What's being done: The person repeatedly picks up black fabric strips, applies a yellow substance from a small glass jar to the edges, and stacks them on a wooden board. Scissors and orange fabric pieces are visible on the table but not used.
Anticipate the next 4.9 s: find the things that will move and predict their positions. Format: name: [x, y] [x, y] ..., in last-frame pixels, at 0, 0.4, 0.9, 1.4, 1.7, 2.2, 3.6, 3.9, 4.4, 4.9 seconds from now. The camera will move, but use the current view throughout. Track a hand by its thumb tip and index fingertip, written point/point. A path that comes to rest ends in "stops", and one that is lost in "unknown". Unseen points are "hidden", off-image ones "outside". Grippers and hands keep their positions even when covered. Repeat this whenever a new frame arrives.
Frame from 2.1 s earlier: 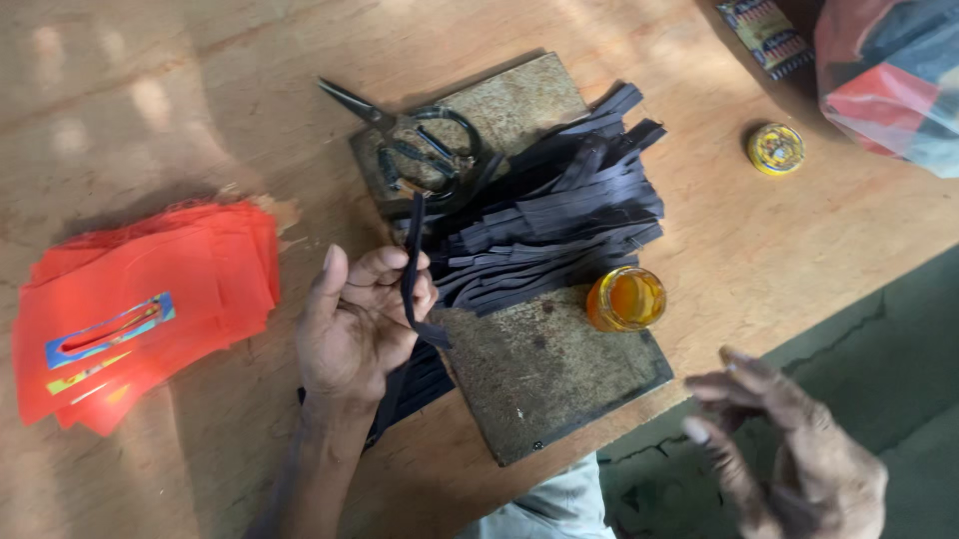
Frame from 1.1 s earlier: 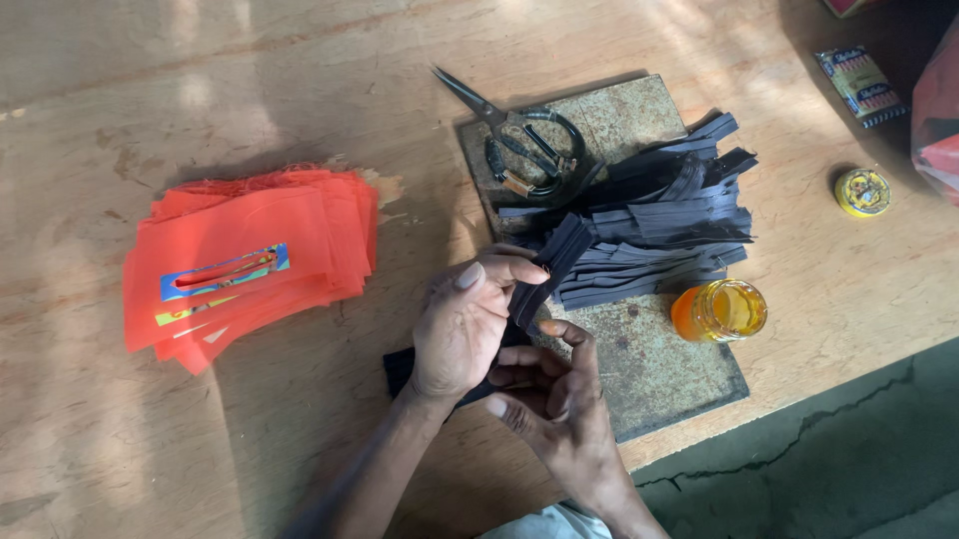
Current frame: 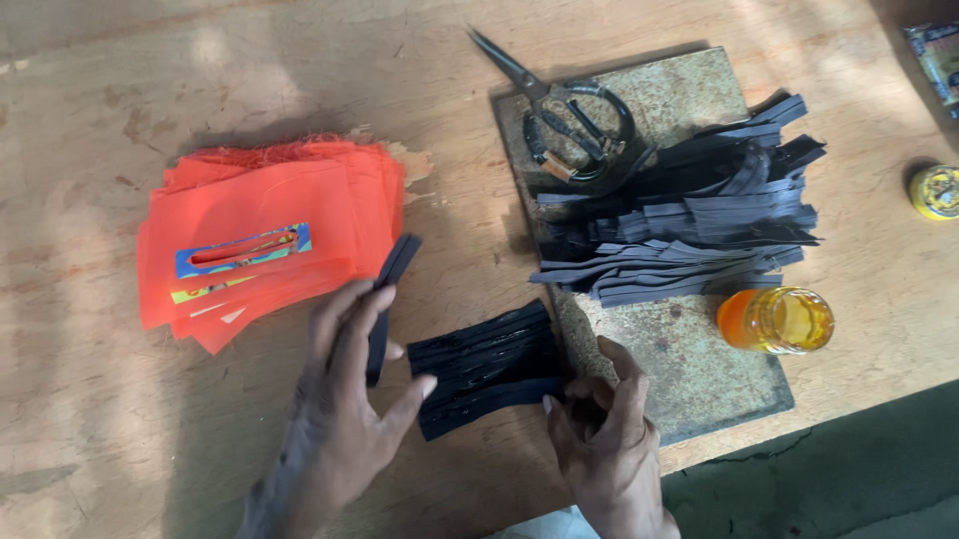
black zipper strip: [384, 304] [389, 326] [388, 327] [384, 318] [476, 331] [699, 394] [682, 391] stops
black zipper strip: [487, 401] [485, 403] [488, 402] [500, 415] [500, 415] [500, 415] [500, 415] [520, 413] [478, 328] [472, 317]
left hand: [434, 384]/[387, 281] [432, 416]/[381, 317] [438, 417]/[392, 310] [382, 351]/[382, 311] [468, 355]/[480, 322] [704, 424]/[729, 382] [477, 409]/[506, 376] [512, 425]/[526, 383] [434, 345]/[436, 331] [424, 330]/[399, 300]
right hand: [556, 399]/[611, 341] [560, 414]/[608, 343] [572, 407]/[581, 341] [559, 402]/[579, 345] [558, 410]/[607, 349] [715, 431]/[765, 394] [547, 430]/[548, 381] [565, 419]/[566, 355] [525, 325]/[533, 255] [512, 309]/[517, 249]

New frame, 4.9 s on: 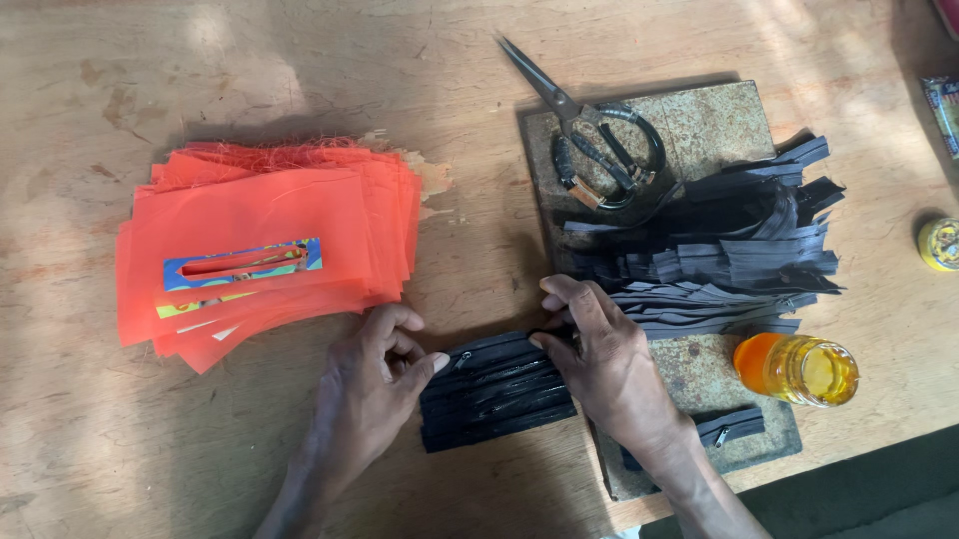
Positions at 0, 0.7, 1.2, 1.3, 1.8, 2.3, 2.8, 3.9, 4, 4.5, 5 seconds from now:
black zipper strip: [707, 434] [707, 434] [707, 434] [707, 434] [707, 434] [707, 434] [707, 434] [769, 448] [776, 454] [778, 454] [767, 458]
left hand: [439, 359]/[413, 327] [446, 356]/[447, 345] [430, 362]/[442, 352] [425, 366]/[439, 352] [413, 357]/[403, 329] [565, 388]/[575, 385] [703, 403]/[721, 371] [771, 461]/[763, 459] [788, 464]/[786, 463] [811, 466]/[813, 456] [777, 475]/[775, 433]
right hand: [535, 344]/[547, 283] [578, 339]/[556, 288] [571, 346]/[551, 292] [570, 348]/[551, 291] [576, 353]/[551, 303] [764, 446]/[759, 403] [958, 494]/outside outside outside [911, 523]/outside [859, 510]/[900, 455]

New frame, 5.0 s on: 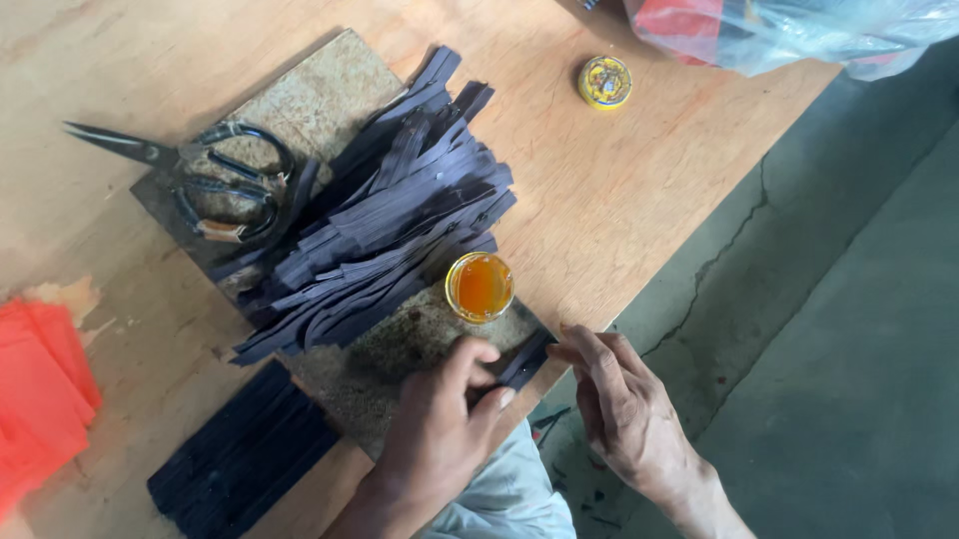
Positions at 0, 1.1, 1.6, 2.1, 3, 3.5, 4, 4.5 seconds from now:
black zipper strip: [502, 382] [495, 390] [491, 398] stops
left hand: [510, 395]/[492, 357] [472, 436]/[440, 386] [392, 399]/[403, 377] [404, 392]/[419, 358] [415, 385]/[428, 364] [438, 381]/[468, 355] [439, 387]/[464, 360] [433, 388]/[459, 358]
right hand: [593, 381]/[572, 324] [581, 343]/[608, 281] [534, 399]/[497, 321] [487, 351]/[445, 293] [623, 498]/[723, 440] [534, 471]/[564, 348] [526, 461]/[561, 344] [508, 499]/[510, 402]

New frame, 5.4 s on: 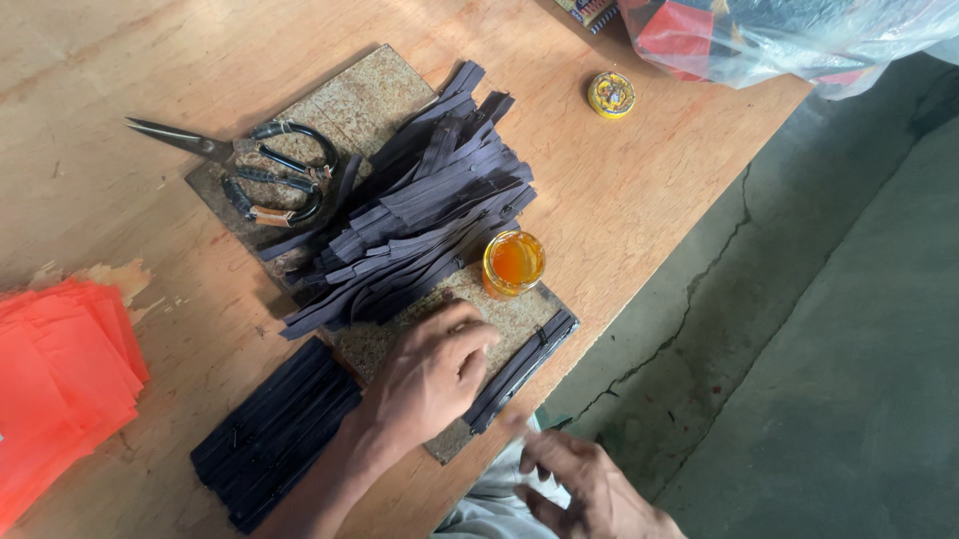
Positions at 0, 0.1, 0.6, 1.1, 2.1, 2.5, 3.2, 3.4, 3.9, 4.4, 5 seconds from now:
black zipper strip: [520, 371] [520, 371] [520, 371] [520, 371] [520, 371] [523, 369] [526, 369] [525, 369] [559, 369] [550, 353] [527, 374]
left hand: [478, 353]/[487, 342] [490, 342]/[508, 326] [478, 346]/[516, 327] [483, 343]/[518, 321] [508, 328]/[486, 335] [509, 339]/[524, 315] [519, 335]/[532, 322] [521, 334]/[526, 328] [554, 368]/[564, 356] [460, 371]/[488, 355] [482, 411]/[487, 407]
right hand: [528, 488]/[515, 395] [525, 476]/[530, 375] [527, 468]/[503, 414] [521, 485]/[490, 428] [563, 431]/[584, 357] [574, 392]/[586, 322] [576, 443]/[533, 383] [578, 465]/[553, 423] [572, 415]/[643, 292] [599, 367]/[626, 290] [575, 341]/[612, 282]

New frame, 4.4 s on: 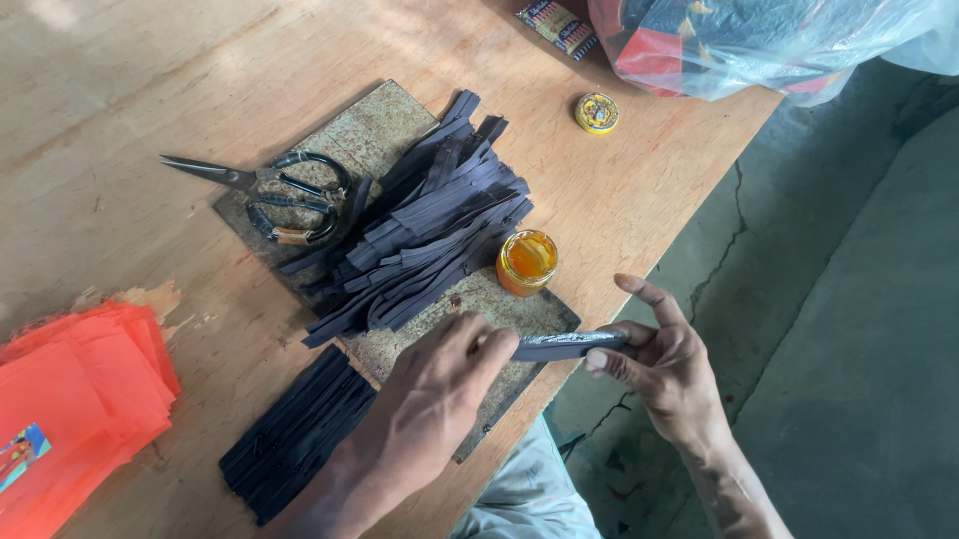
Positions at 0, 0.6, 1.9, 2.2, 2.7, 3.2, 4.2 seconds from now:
black zipper strip: [554, 347] [534, 371] [529, 361] stops
left hand: [471, 365]/[496, 348] [493, 405]/[498, 402] [504, 411]/[499, 399] [503, 410]/[499, 398] [497, 408]/[496, 389] [494, 408]/[498, 397] [496, 400]/[503, 394]
right hand: [600, 355]/[621, 285] [576, 334]/[608, 278] [573, 322]/[607, 268] [575, 327]/[612, 269] [528, 308]/[583, 200] [513, 302]/[554, 179] [540, 306]/[510, 258]

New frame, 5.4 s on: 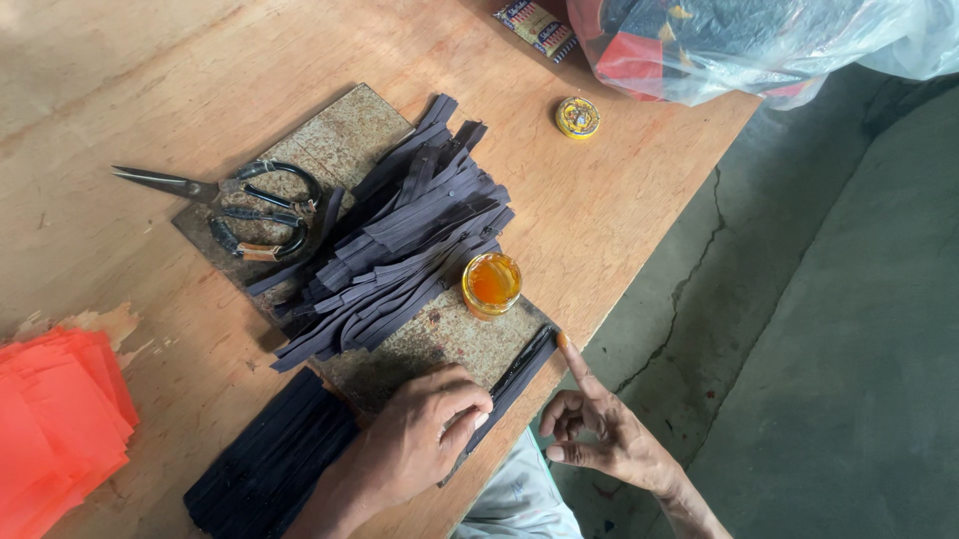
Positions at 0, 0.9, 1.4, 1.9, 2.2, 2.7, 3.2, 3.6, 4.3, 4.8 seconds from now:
right hand: [550, 452]/[565, 343] [525, 470]/[539, 372] [512, 490]/[500, 419] [543, 492]/[485, 442] [532, 485]/[486, 446] [547, 506]/[486, 445] [543, 483]/[475, 441] [562, 456]/[508, 404] [552, 337]/[563, 285] [551, 340]/[567, 272]

